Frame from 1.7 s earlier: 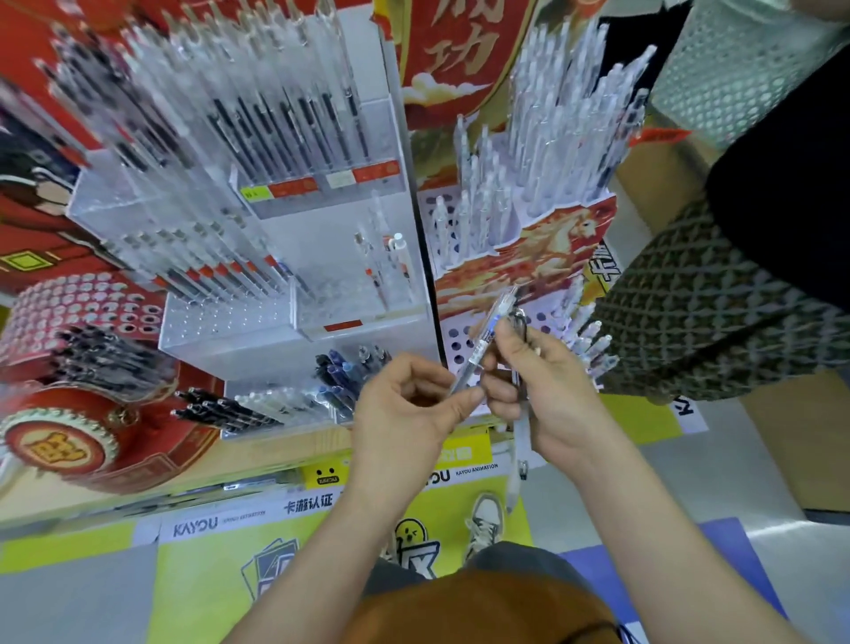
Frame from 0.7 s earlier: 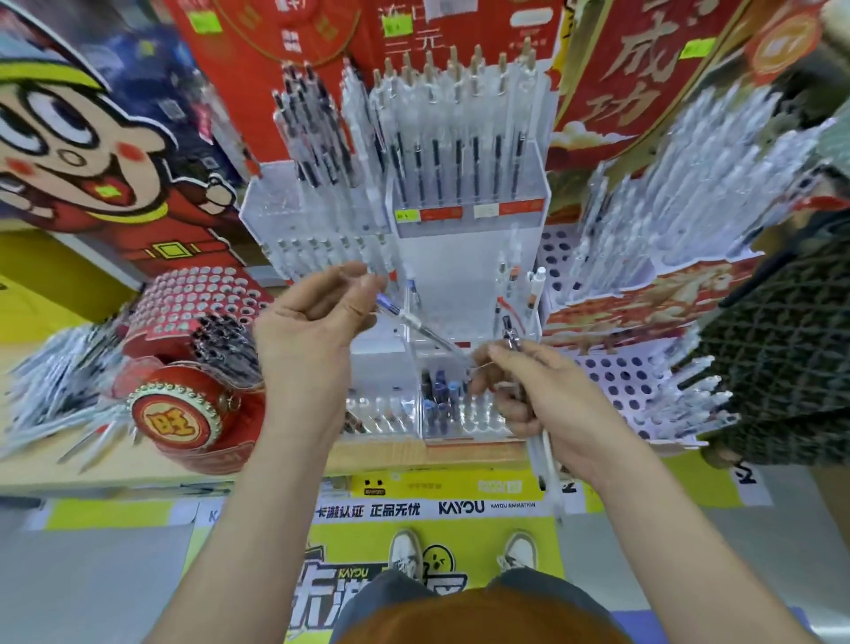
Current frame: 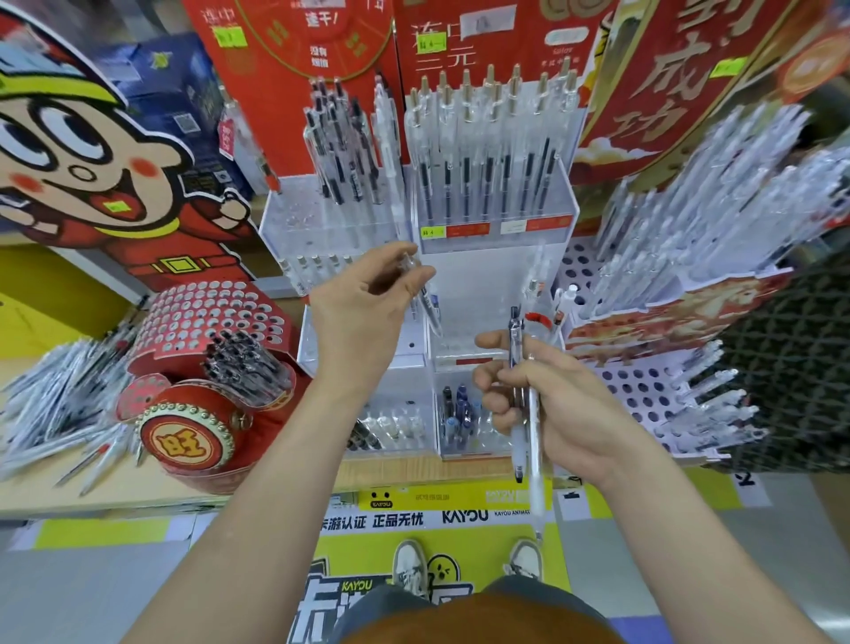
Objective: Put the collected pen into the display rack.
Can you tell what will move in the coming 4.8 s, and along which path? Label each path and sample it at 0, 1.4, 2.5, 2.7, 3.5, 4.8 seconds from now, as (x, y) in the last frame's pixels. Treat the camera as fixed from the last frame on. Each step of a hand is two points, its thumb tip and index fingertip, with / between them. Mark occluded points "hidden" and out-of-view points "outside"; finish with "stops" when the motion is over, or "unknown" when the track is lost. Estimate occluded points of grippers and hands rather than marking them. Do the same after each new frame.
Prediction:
clear pen with blue band: (425, 300) (437, 317) stops
black and clear pen: (517, 392) (489, 366) (290, 384) (134, 340) (98, 322) (141, 321)
white retractable pen: (535, 458) (526, 451) (388, 497) (339, 487) (240, 388) (215, 362)
left hand: (425, 267)/(413, 242) (436, 323)/(434, 300) (218, 327)/(211, 335) (36, 305)/(28, 313) (61, 310)/(45, 293) (128, 320)/(126, 299)
right hand: (494, 380)/(470, 348) (480, 338)/(446, 327) (295, 381)/(291, 426) (261, 397)/(251, 400) (218, 331)/(194, 326) (214, 313)/(199, 308)

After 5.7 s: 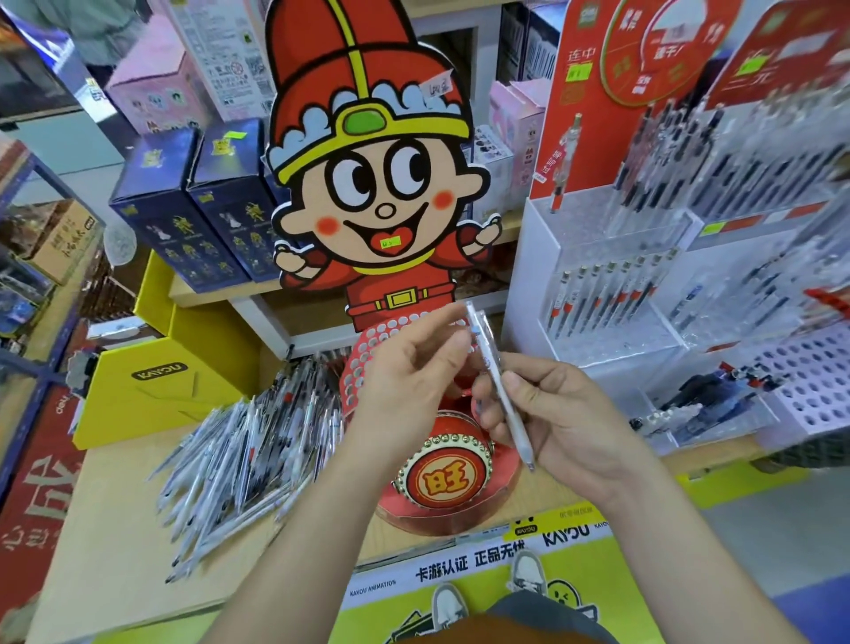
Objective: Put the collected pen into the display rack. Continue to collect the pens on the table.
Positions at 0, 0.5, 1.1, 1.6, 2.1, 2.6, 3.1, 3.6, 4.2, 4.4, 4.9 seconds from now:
white retractable pen: (499, 382) (537, 371) (749, 325) (792, 324) outside outside outside outside hidden hidden hidden
left hand: (464, 337)/(476, 307) (522, 329)/(514, 313) (740, 282)/(750, 259) (743, 280)/(739, 261) outside outside outside outside (587, 448)/(622, 434) (412, 545)/(432, 527) (314, 541)/(286, 512)
right hand: (496, 381)/(466, 367) (536, 386)/(520, 375) (734, 357)/(751, 342) (800, 342)/(782, 329) outside outside outside outside (658, 391)/(659, 392) (514, 459)/(501, 467) (327, 536)/(330, 507)

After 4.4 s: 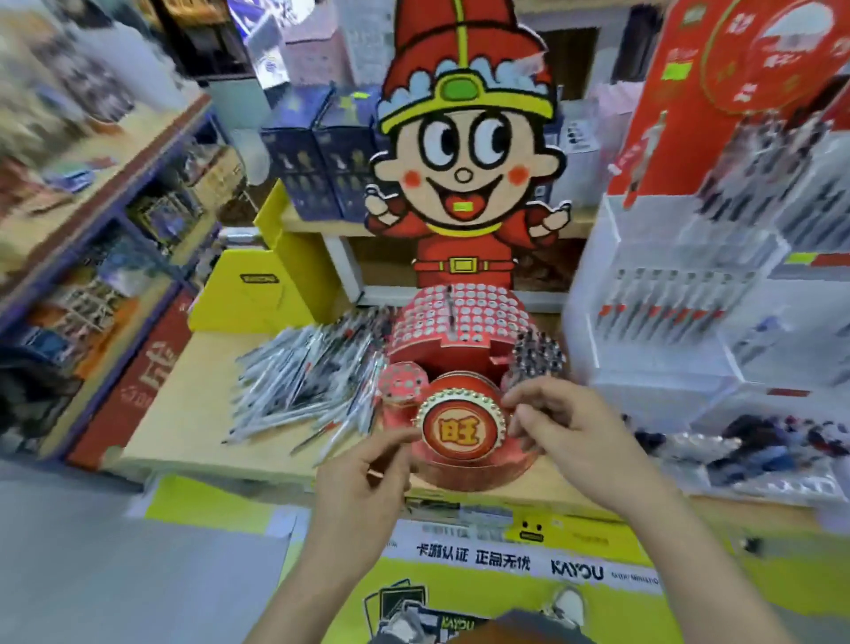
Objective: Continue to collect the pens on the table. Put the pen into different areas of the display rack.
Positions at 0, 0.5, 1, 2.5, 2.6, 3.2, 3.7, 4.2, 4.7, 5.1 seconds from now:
bunch of white and clear pens: hidden (372, 395) (372, 395) (364, 407) (363, 410) (345, 425) (312, 410) (317, 366) (316, 370) (355, 377)
white retractable pen: hidden hidden hidden hidden hidden hidden hidden (262, 347) (281, 351) (302, 367)
left hand: (408, 453)/(428, 439) (336, 449)/(321, 421) (302, 445)/(307, 433) (234, 460)/(259, 433) (237, 460)/(263, 430) (285, 428)/(276, 433) (295, 416)/(272, 420) (277, 384)/(285, 356) (281, 397)/(302, 335) (309, 309)/(316, 306)
right hand: (518, 415)/(502, 412) (347, 445)/(356, 427) (341, 406)/(372, 403) (340, 411)/(338, 419) (342, 415)/(334, 420) (328, 404)/(320, 424) (278, 388)/(307, 404) (274, 360)/(293, 355) (276, 365)/(291, 351) (298, 368)/(321, 356)

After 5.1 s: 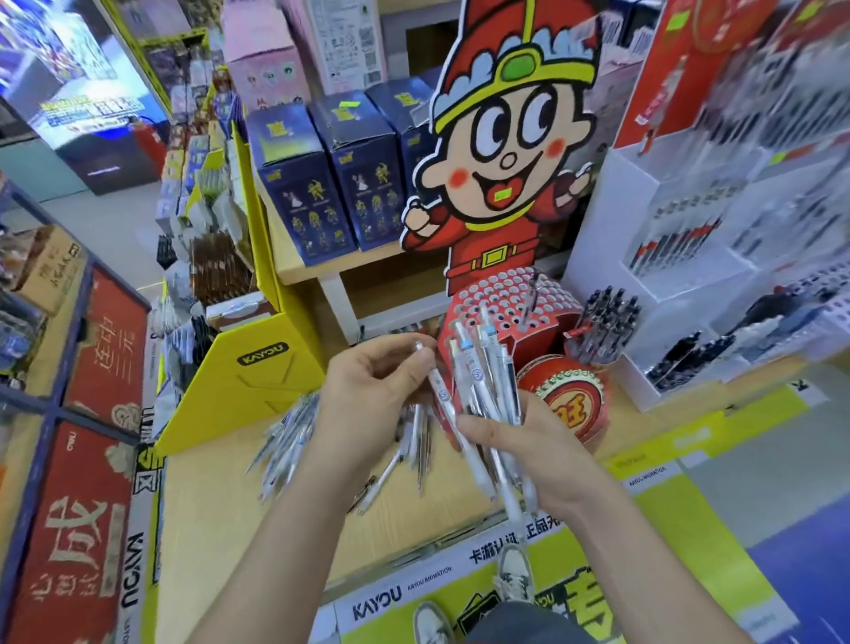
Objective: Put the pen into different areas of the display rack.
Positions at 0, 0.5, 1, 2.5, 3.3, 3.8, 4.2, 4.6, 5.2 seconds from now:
bunch of white and clear pens: (495, 405) (742, 338) outside outside outside outside outside outside outside
white retractable pen: (454, 418) (667, 272) outside outside hidden hidden hidden hidden hidden
clear pen with red band: hidden hidden hidden hidden outside outside (770, 190) (786, 183) (743, 203)
left hand: (430, 352)/(439, 345) (635, 217)/(644, 212) outside outside outside outside (756, 184)/(766, 170) (788, 179)/(786, 156) (759, 194)/(735, 206)
right hand: (455, 421)/(456, 399) (689, 336)/(688, 344) outside outside outside outside outside outside outside/(848, 221)

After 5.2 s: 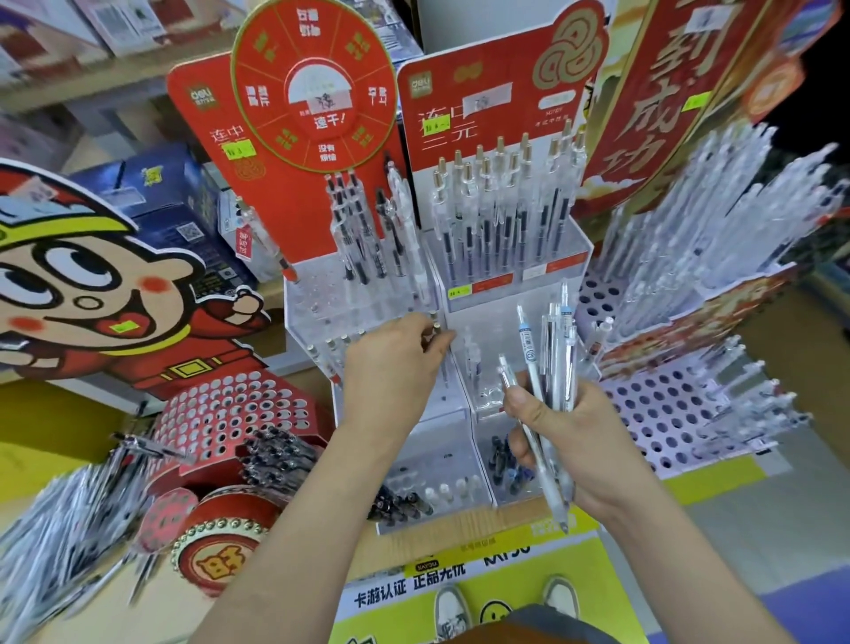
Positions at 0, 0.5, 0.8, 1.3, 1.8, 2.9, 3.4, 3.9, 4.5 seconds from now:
bunch of white and clear pens: (550, 398) (543, 403) (533, 405) (517, 389) (617, 373) (842, 438) outside outside outside
white retractable pen: (531, 438) (518, 437) (507, 445) (444, 385) (450, 352) (738, 375) (720, 400) (723, 428) hidden
white retractable pen: hidden hidden hidden hidden hidden (784, 409) outside outside outside
left hand: (449, 330)/(428, 340) (451, 322)/(420, 358) (463, 350)/(481, 346) (401, 333)/(390, 324) (433, 314)/(420, 298) (702, 341)/(705, 319) (706, 388)/(718, 375) (704, 419)/(718, 402) (796, 365)/(815, 364)
right hand: (507, 393)/(510, 392) (506, 381)/(483, 393) (499, 387)/(476, 398) (479, 394)/(478, 406) (578, 362)/(548, 366) (799, 424)/(766, 423) outside/(829, 438) outside/(828, 444) outside/(828, 442)

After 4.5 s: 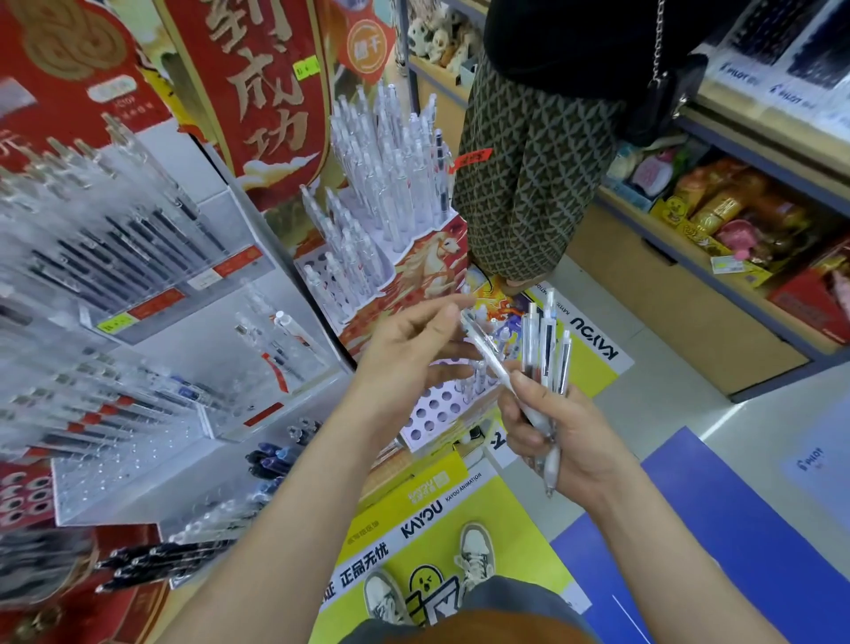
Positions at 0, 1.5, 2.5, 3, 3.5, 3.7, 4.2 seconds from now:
bunch of white and clear pens: (546, 385) (567, 362) (501, 372) (312, 398) (223, 435) (213, 447) (212, 437)
white retractable pen: (503, 372) (473, 331) hidden hidden hidden hidden hidden
clear pen with red band: hidden hidden (453, 347) outside (48, 412) (78, 410) (103, 401)
left hand: (455, 312)/(476, 307) (468, 324)/(470, 306) (434, 308)/(432, 307) outside (39, 393)/(14, 379) (73, 394)/(50, 378) (98, 376)/(89, 372)
right hand: (516, 386)/(496, 374) (545, 344)/(517, 335) (472, 342)/(457, 379) (276, 385)/(238, 384) (180, 434)/(165, 430) (172, 448)/(149, 451) (163, 440)/(180, 433)

